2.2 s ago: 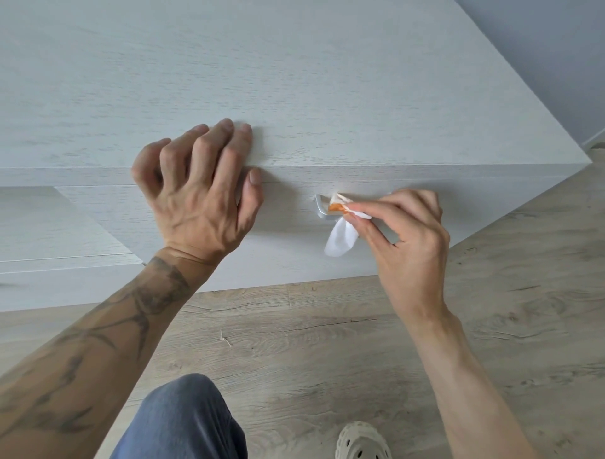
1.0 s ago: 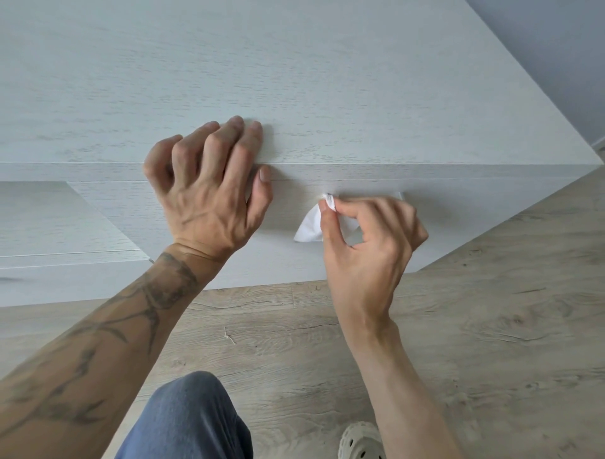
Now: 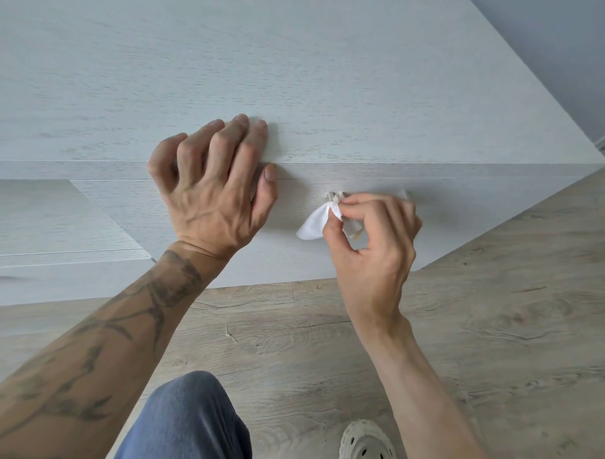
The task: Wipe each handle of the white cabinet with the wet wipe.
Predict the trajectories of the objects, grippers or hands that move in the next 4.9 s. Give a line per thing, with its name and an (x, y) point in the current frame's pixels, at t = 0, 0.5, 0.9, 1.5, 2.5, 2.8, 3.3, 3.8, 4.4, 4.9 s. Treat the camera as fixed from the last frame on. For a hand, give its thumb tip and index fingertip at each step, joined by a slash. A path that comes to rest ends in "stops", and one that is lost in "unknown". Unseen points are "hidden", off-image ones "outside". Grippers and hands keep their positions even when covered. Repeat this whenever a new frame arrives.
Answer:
white wet wipe with orange stains: (321, 218) (360, 217) (359, 219) (414, 204) (342, 215) (375, 214) (291, 218) (159, 253) outside outside
left hand: (259, 161)/(244, 119) (258, 162)/(245, 119) (258, 159)/(246, 120) (258, 160)/(245, 121) (256, 160)/(243, 122) (256, 159)/(244, 121) (255, 174)/(248, 123) (69, 257)/(55, 205) outside outside
right hand: (338, 206)/(342, 213) (377, 213)/(377, 206) (376, 211)/(372, 203) (441, 208)/(439, 192) (353, 224)/(352, 207) (386, 221)/(390, 205) (302, 224)/(294, 209) (183, 242)/(174, 235) outside outside

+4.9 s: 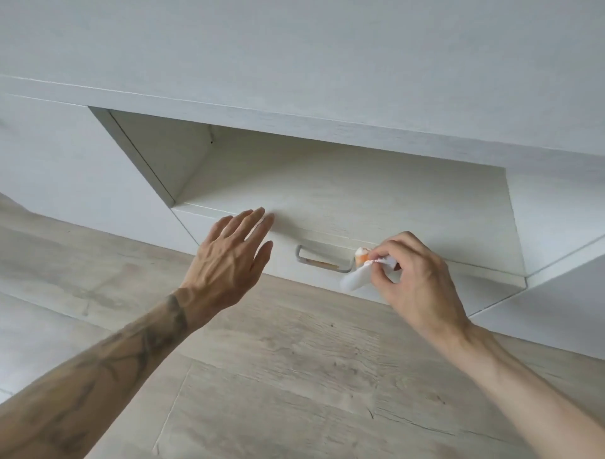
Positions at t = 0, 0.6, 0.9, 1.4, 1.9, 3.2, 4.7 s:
white wet wipe with orange stains: (362, 272) (334, 269) (332, 267) (331, 264) (340, 267) (301, 259) (295, 251)
right hand: (379, 266)/(373, 263) (352, 275)/(343, 264) (339, 276)/(343, 258) (341, 268)/(341, 261) (349, 275)/(349, 263) (311, 269)/(309, 255) (298, 254)/(297, 249)

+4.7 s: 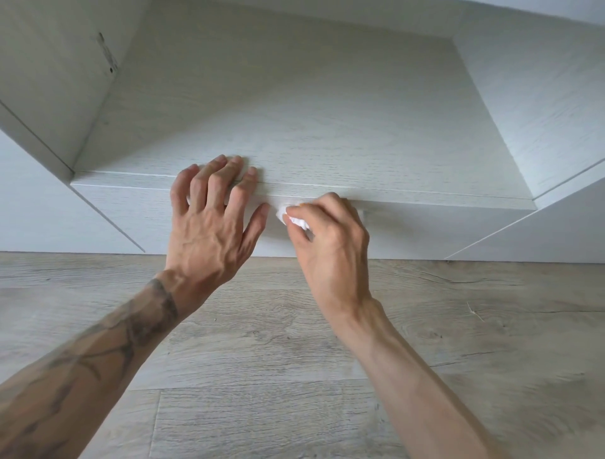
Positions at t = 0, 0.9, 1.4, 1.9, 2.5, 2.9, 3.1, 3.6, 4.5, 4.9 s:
white wet wipe with orange stains: (292, 218) (297, 221) (298, 217) (357, 222) (366, 220) (353, 224) (322, 219) (301, 223) (203, 149) outside
left hand: (258, 200)/(237, 166) (259, 203)/(239, 165) (258, 201)/(239, 166) (258, 202)/(239, 166) (258, 202)/(239, 166) (259, 202)/(240, 167) (258, 201)/(239, 167) (258, 201)/(238, 166) (54, 184)/(40, 101) unknown
right hand: (296, 220)/(296, 214) (310, 231)/(307, 223) (309, 226)/(305, 218) (372, 231)/(371, 221) (371, 232)/(371, 216) (352, 242)/(360, 224) (324, 234)/(328, 226) (315, 236)/(308, 223) (230, 164)/(215, 131) unknown

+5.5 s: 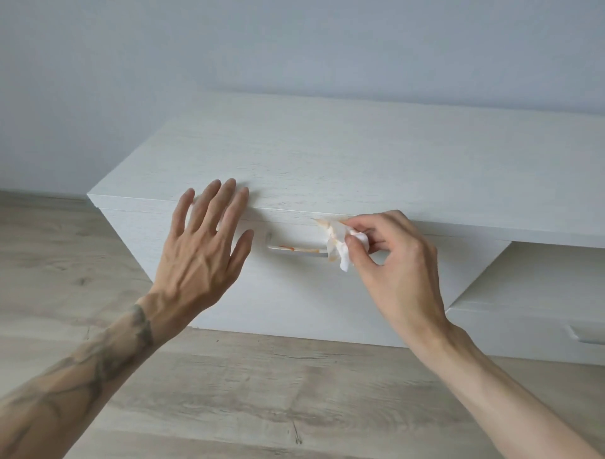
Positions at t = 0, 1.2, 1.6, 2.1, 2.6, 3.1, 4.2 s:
white wet wipe with orange stains: (340, 241) (310, 247) (312, 247) (298, 244) (288, 249) (278, 248) (260, 251)
right hand: (357, 240)/(349, 231) (322, 254)/(318, 246) (322, 253)/(319, 246) (306, 251)/(305, 246) (308, 255)/(299, 245) (290, 253)/(292, 253) (271, 239)/(269, 247)

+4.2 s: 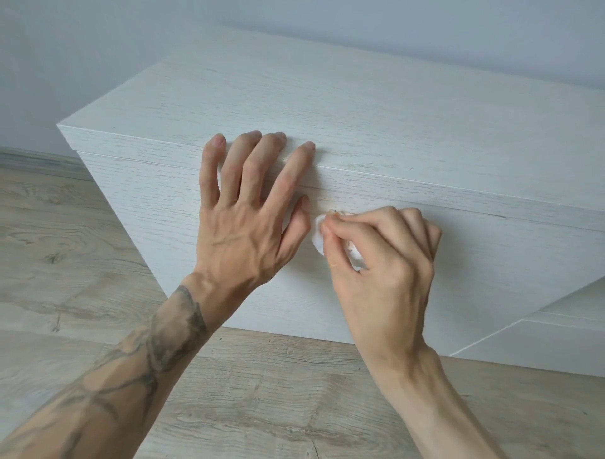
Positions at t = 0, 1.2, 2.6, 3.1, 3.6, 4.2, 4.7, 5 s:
white wet wipe with orange stains: (321, 235) (325, 229) (412, 244) (418, 242) (407, 244) (314, 221) (413, 242) (432, 218)
left hand: (291, 189)/(287, 140) (291, 189)/(287, 140) (291, 190)/(286, 139) (293, 189)/(286, 139) (292, 190)/(286, 139) (283, 185)/(285, 140) (289, 187)/(290, 141) (314, 159)/(305, 144)
right hand: (340, 218)/(335, 230) (337, 221)/(333, 226) (426, 259)/(430, 243) (426, 258)/(434, 247) (427, 256)/(434, 238) (344, 229)/(331, 220) (436, 249)/(432, 243) (460, 226)/(455, 218)

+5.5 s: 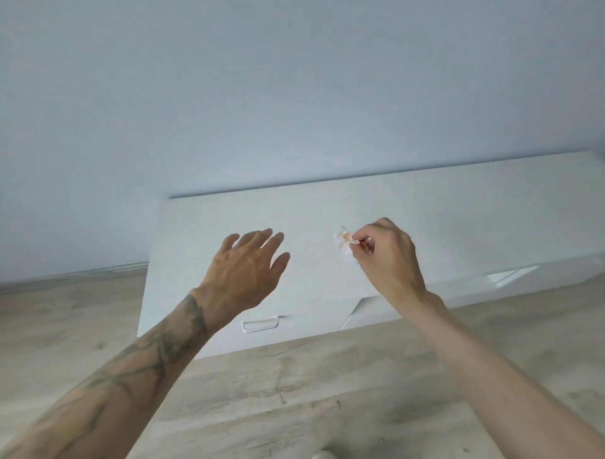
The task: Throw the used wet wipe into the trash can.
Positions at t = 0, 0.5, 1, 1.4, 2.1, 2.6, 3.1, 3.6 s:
white wet wipe with orange stains: (346, 242) outside hidden hidden outside outside outside outside
left hand: (285, 252)/(282, 228) outside unknown
right hand: (360, 246)/(355, 247) outside unknown

